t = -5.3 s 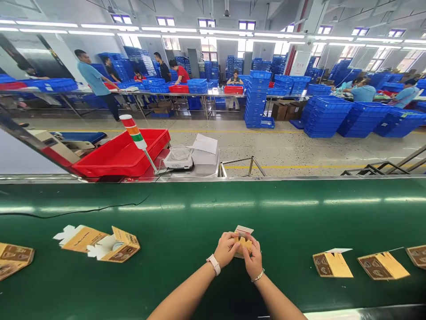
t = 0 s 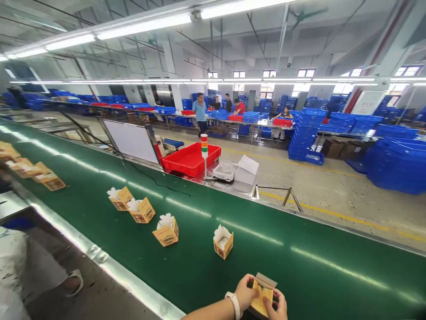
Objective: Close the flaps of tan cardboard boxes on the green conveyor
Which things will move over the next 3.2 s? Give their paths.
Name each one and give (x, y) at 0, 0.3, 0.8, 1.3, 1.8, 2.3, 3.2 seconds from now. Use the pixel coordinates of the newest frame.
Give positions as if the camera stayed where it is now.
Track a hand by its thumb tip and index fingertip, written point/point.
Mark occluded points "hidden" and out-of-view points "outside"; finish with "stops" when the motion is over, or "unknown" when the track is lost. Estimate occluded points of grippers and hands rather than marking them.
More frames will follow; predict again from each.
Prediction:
tan cardboard box: (262, 296) (268, 300) outside outside stops
tan cardboard box: (224, 243) (224, 243) (233, 251) (238, 263) (254, 284) (265, 291) outside
tan cardboard box: (166, 231) (166, 231) (166, 231) (166, 231) (166, 231) (166, 231) (213, 249)
left hand: (261, 294)/(257, 283) (250, 293)/(246, 279) (232, 259)/(218, 238) (238, 274)/(232, 254) (248, 288)/(245, 289) (259, 286)/(254, 277) (219, 265)/(208, 248)
right hand: (268, 292)/(272, 290) (258, 304)/(275, 292) outside outside/(251, 303) (253, 289)/(253, 286) (267, 290)/(272, 289) unknown

